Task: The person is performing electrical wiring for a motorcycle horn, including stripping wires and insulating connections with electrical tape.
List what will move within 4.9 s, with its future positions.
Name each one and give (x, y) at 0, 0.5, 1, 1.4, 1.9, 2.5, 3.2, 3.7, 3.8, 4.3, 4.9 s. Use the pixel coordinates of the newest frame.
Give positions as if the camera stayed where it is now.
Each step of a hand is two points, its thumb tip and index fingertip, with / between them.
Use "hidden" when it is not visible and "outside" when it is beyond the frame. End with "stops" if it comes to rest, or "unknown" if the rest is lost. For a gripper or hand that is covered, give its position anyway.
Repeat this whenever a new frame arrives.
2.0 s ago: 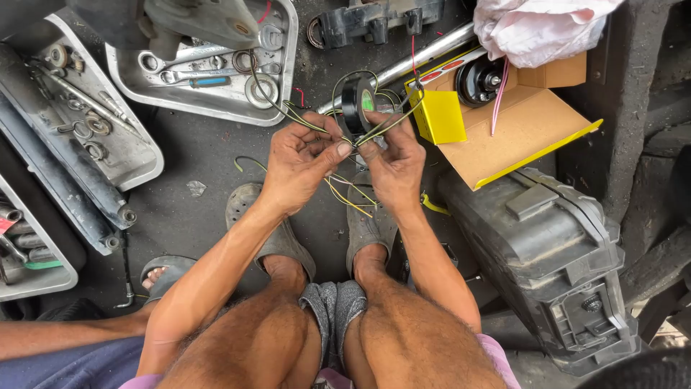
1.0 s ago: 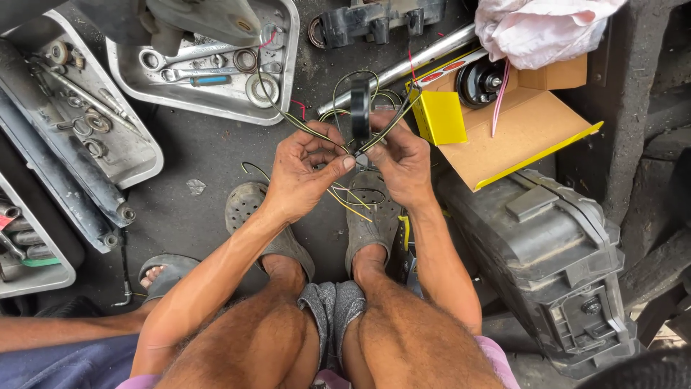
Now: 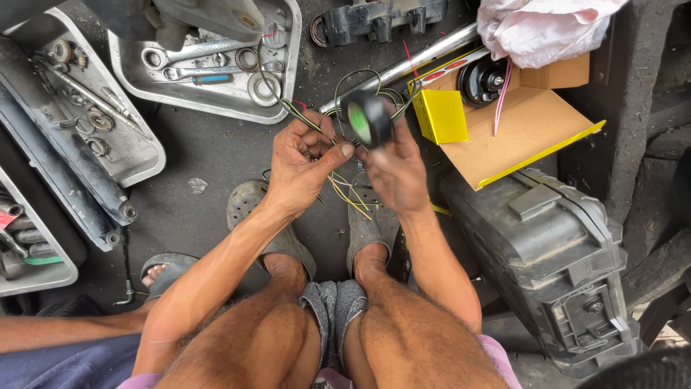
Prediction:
black electrical tape roll: (366, 119) (364, 145) (363, 158) (363, 122) (361, 159) (356, 150) (365, 144) (369, 149) (370, 149) (354, 124) (349, 113)
left hand: (350, 146)/(334, 138) (357, 155)/(349, 136) (357, 146)/(356, 139) (345, 146)/(348, 150) (342, 147)/(347, 155) (351, 149)/(342, 154) (356, 145)/(362, 127) (342, 141)/(338, 136) (345, 148)/(342, 145) (342, 158)/(348, 155) (348, 156)/(335, 132)
right hand: (369, 156)/(383, 103) (370, 152)/(367, 125) (367, 133)/(370, 136) (358, 152)/(366, 135) (361, 168)/(408, 84) (371, 141)/(368, 134) (372, 129)/(374, 139) (410, 125)/(401, 126) (429, 121)/(415, 116) (354, 155)/(360, 130) (362, 141)/(368, 104)

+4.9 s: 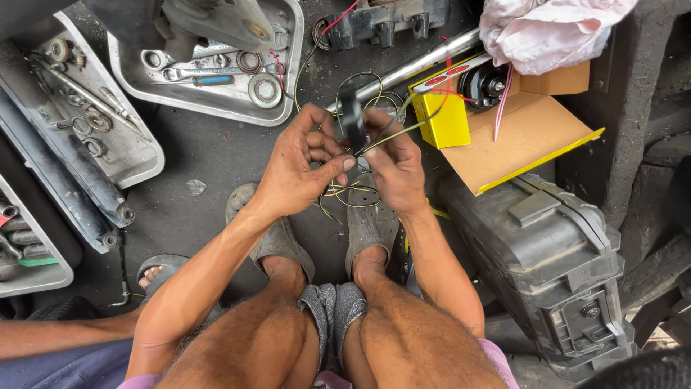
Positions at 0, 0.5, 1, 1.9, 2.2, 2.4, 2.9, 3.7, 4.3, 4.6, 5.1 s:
black electrical tape roll: (352, 119) (358, 136) (357, 119) (373, 121) (364, 190) (359, 128) (362, 133) (375, 147) (357, 136) (353, 131) (352, 127)
left hand: (351, 162)/(338, 138) (352, 164)/(353, 143) (357, 162)/(356, 169) (354, 167)/(352, 178) (352, 159)/(349, 171) (352, 160)/(348, 170) (356, 155)/(355, 169) (349, 144)/(352, 165) (351, 151)/(354, 173) (356, 151)/(356, 162) (351, 155)/(350, 176)
right hand: (365, 147)/(371, 110) (362, 168)/(363, 139) (373, 150)/(369, 119) (379, 153)/(385, 129) (428, 223)/(425, 102) (378, 187)/(393, 110) (370, 165)/(372, 142) (384, 184)/(379, 125) (378, 145)/(372, 136) (367, 152)/(373, 137) (369, 157)/(370, 121)

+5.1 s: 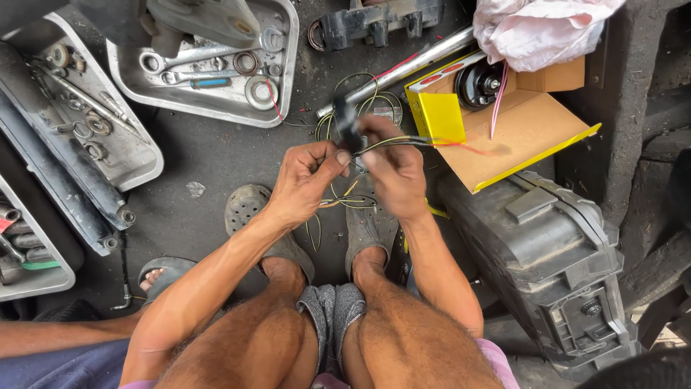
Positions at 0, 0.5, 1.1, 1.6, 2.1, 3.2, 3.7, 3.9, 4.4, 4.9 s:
black electrical tape roll: (347, 124) (351, 141) (338, 129) (350, 117) (355, 128) (374, 130) (373, 171) (360, 154) (366, 153) (368, 127)
bundle of multicolored wires: (351, 155) (346, 153) (347, 141) (355, 160) (354, 161) (354, 153) (349, 153) (343, 147) (348, 152) (356, 154)
left hand: (346, 152)/(345, 173) (340, 151)/(342, 175) (345, 142)/(339, 156) (348, 159)/(351, 173) (352, 157)/(348, 173) (346, 151)/(348, 170) (347, 149)/(347, 168) (343, 142)/(345, 162) (350, 154)/(357, 151) (361, 153)/(361, 149)
right hand: (364, 154)/(364, 118) (373, 156)/(370, 131) (358, 152)/(362, 135) (384, 139)/(376, 125) (358, 152)/(358, 138) (367, 153)/(378, 144) (450, 185)/(426, 85) (370, 163)/(372, 128) (376, 157)/(371, 143) (395, 136)/(389, 153)

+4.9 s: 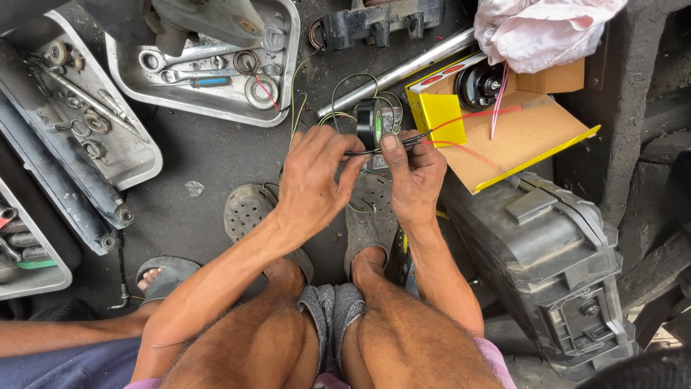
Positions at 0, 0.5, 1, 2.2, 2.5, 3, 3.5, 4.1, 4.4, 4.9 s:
black electrical tape roll: (369, 126) (353, 119) (374, 100) (364, 183) (358, 133) (373, 115) (361, 145) (362, 148) (358, 145) (347, 133)
left hand: (362, 153)/(362, 149) (347, 145)/(351, 147) (354, 150)/(353, 143) (346, 157)/(351, 163) (346, 151)/(354, 155) (361, 158)/(364, 179) (354, 152)/(360, 173) (369, 166)/(369, 174) (352, 148)/(354, 161) (358, 151)/(355, 172)
right hand: (396, 136)/(390, 153) (356, 148)/(361, 129) (375, 134)/(379, 112) (414, 207)/(419, 90) (363, 160)/(371, 136) (375, 149)/(377, 120) (374, 161)/(381, 128) (385, 140)/(394, 149) (361, 162)/(366, 144) (366, 185)/(392, 117)

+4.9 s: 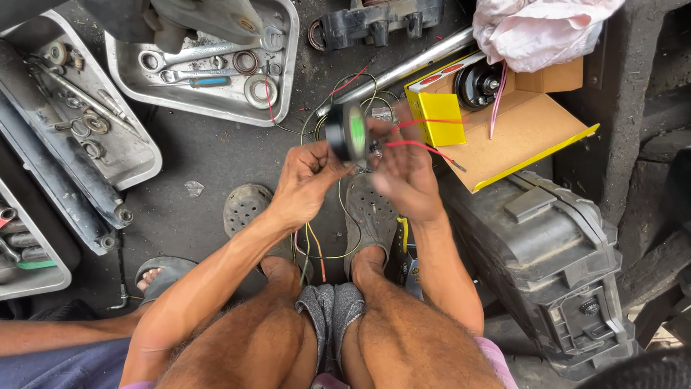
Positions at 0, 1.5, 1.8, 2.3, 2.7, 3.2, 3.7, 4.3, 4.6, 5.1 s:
black electrical tape roll: (348, 132) (358, 181) (369, 168) (360, 125) (360, 136) (353, 119) (369, 155) (370, 127) (363, 155) (375, 144)
bundle of multicolored wires: (345, 158) (347, 152) (350, 154) (356, 156) (358, 148) (360, 156) (353, 153) (355, 158) (346, 153) (357, 151)
right hand: (366, 184)/(392, 116) (382, 220)/(418, 101) (380, 171)/(378, 127) (376, 142)/(376, 154) (356, 154)/(370, 137) (372, 140)/(367, 109) (382, 157)/(392, 118) (366, 154)/(375, 137) (407, 197)/(412, 103) (373, 155)/(376, 127)

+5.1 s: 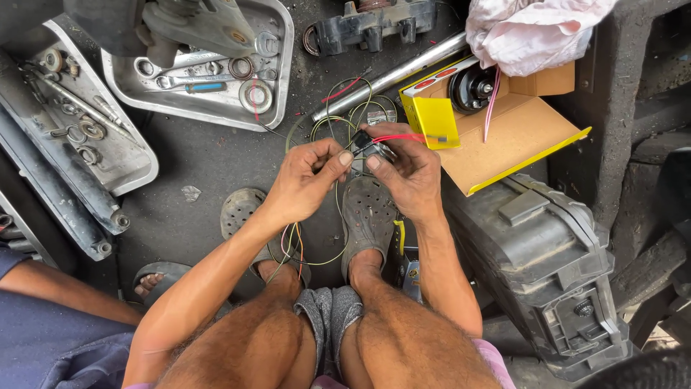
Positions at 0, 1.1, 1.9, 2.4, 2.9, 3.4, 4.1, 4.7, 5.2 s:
black electrical tape roll: (370, 147) (356, 135) (363, 106) (363, 155) (363, 115) (369, 173) (353, 132) (381, 185) (345, 121)
left hand: (350, 152)/(346, 173) (354, 152)/(357, 149) (355, 153)/(352, 160) (351, 153)/(356, 159) (351, 157)/(354, 165) (352, 157)/(357, 165) (344, 143)/(348, 146) (352, 155)/(355, 170) (346, 151)/(350, 162)
right hand: (368, 158)/(371, 130) (366, 140)/(370, 152) (369, 138)/(372, 116) (366, 166)/(386, 114) (366, 145)/(370, 120) (380, 186)/(406, 89) (352, 151)/(359, 128) (430, 199)/(398, 90) (362, 150)/(365, 119)

